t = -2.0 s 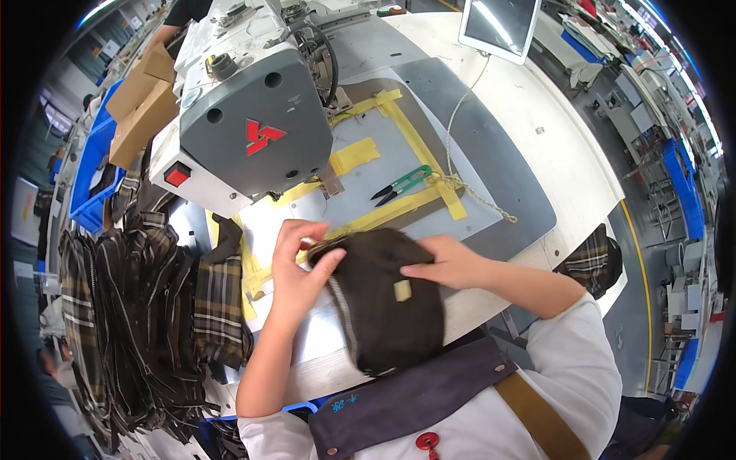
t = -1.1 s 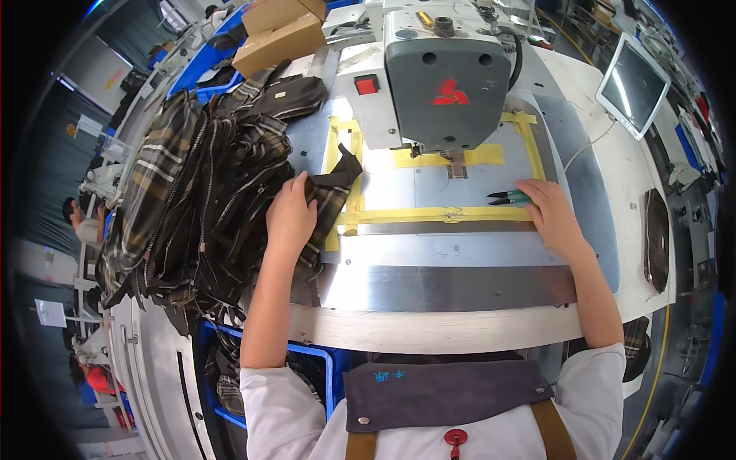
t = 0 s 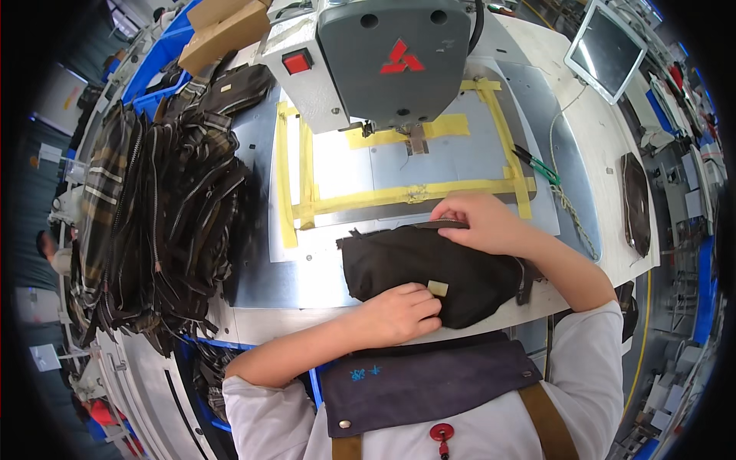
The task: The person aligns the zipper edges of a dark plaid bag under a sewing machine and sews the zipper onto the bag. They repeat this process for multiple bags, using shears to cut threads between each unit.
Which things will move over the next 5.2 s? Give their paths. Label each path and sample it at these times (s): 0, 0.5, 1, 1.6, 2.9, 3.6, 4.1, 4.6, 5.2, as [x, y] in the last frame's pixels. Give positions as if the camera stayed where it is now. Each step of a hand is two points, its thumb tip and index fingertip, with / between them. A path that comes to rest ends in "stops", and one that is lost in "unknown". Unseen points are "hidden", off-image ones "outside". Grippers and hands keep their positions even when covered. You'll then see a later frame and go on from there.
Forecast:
dark zippered pouch with plaid back: [437, 274] [447, 247] [444, 256] [437, 244] [407, 263] stops
left hand: [427, 330]/[436, 319] [398, 213]/[392, 213] [397, 214]/[394, 203] [387, 206]/[384, 178] [396, 195]/[389, 188] [391, 198]/[394, 190] [391, 205]/[391, 194] [396, 199]/[396, 195] [401, 198]/[397, 193]
right hand: [447, 235]/[440, 219] [471, 214]/[468, 201] [442, 188]/[433, 189] [423, 181]/[430, 190] [420, 188]/[416, 183] [415, 191]/[411, 187] [415, 211]/[415, 202] [413, 190]/[409, 185] [409, 189]/[409, 188]

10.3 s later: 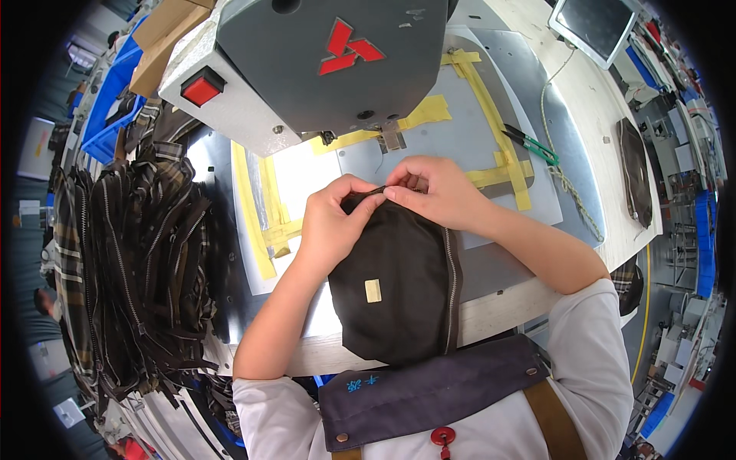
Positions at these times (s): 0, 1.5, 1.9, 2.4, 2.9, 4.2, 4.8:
dark zippered pouch with plaid back: [396, 282] [410, 252] [414, 248] [411, 240] stops
left hand: [378, 198]/[370, 194] [377, 164]/[366, 162] [382, 161]/[370, 159] [381, 150]/[369, 148] [377, 142]/[369, 130] [379, 172]/[378, 153] [384, 179]/[382, 156]
right hand: [390, 194]/[393, 191] [408, 155]/[410, 145] [411, 152]/[411, 145] [407, 139]/[404, 133] [409, 145]/[395, 139] [409, 158]/[391, 147] [407, 138]/[412, 134]

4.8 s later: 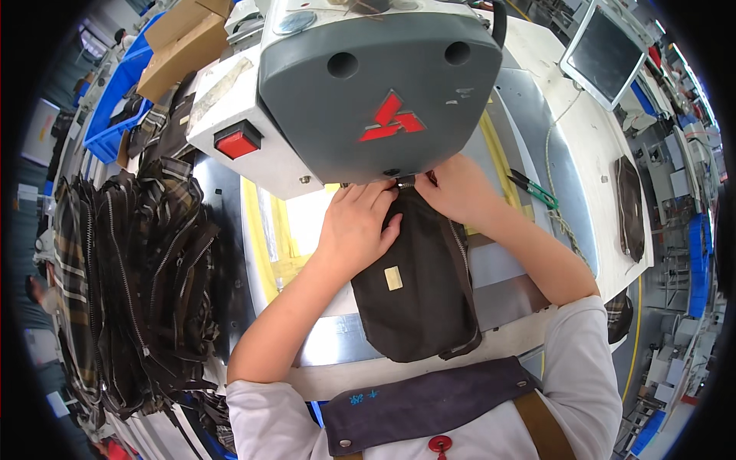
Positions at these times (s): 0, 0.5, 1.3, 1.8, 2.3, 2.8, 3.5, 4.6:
left hand: [393, 218]/[393, 195] [394, 217]/[395, 195] [394, 216]/[394, 195] [390, 215]/[392, 194] [387, 215]/[393, 191] [387, 216]/[393, 188] [383, 214]/[387, 188] [382, 205]/[384, 180]
right hand: [418, 179]/[422, 173] [415, 177]/[422, 174] [416, 183]/[413, 169] [419, 189]/[408, 183] [416, 185]/[412, 183] [423, 195]/[407, 181] [424, 193]/[406, 177] [422, 185]/[411, 176]

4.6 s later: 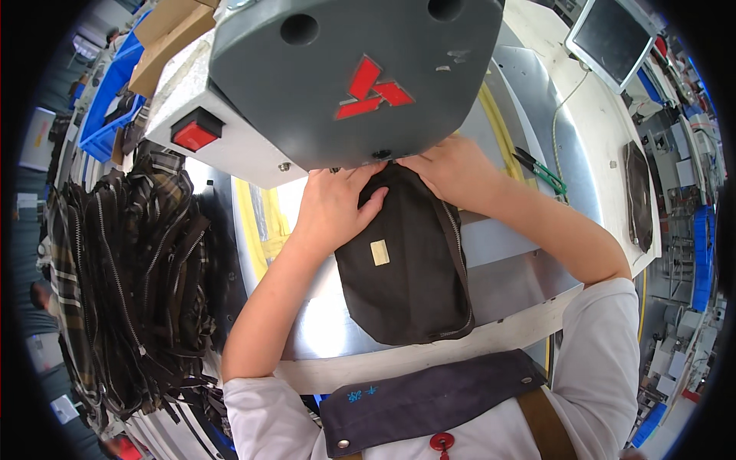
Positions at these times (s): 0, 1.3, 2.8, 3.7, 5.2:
dark zippered pouch with plaid back: [403, 253] [408, 258] [385, 324] [383, 323] [454, 327]
green thread snips: [541, 171] [541, 171] [541, 171] [421, 196] [529, 154]
left hand: [377, 190]/[379, 164] [384, 198]/[382, 174] [382, 258]/[386, 240] [389, 250]/[392, 244] [420, 292]/[423, 243]
right hand: [420, 168]/[407, 158] [425, 178]/[411, 164] [492, 220]/[492, 202] [419, 207]/[427, 194] [416, 272]/[400, 250]

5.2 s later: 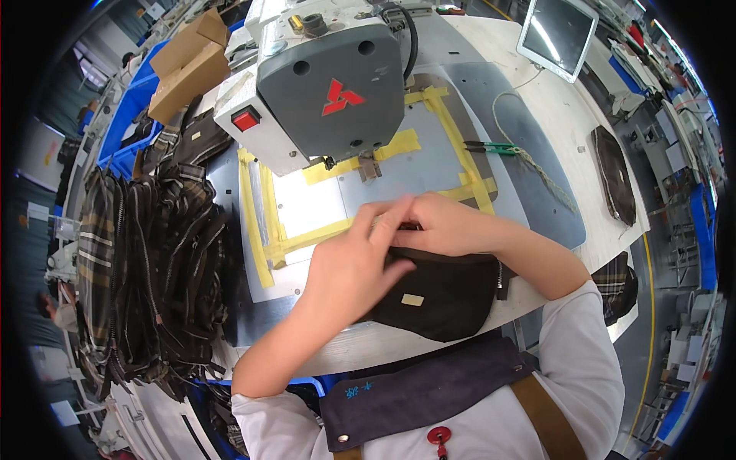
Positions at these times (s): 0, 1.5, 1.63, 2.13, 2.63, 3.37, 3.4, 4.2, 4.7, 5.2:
dark zippered pouch with plaid back: [435, 290] [409, 270] [410, 272] [409, 273] [415, 270] [423, 278] [423, 279] [412, 271] [410, 283] [412, 285]
left hand: [401, 260]/[397, 214] [377, 204]/[368, 201] [370, 197]/[368, 202] [369, 199]/[368, 203] [372, 208]/[364, 197] [381, 224]/[386, 219] [381, 223]/[386, 219] [370, 220]/[371, 213] [381, 240]/[385, 232] [382, 243]/[387, 238]
right hand: [396, 244]/[384, 230] [389, 191]/[385, 185] [389, 195]/[383, 191] [390, 208]/[389, 202] [391, 210]/[388, 206] [389, 205]/[392, 201] [388, 205]/[390, 201] [390, 209]/[394, 201] [396, 223]/[401, 218] [394, 230]/[399, 225]

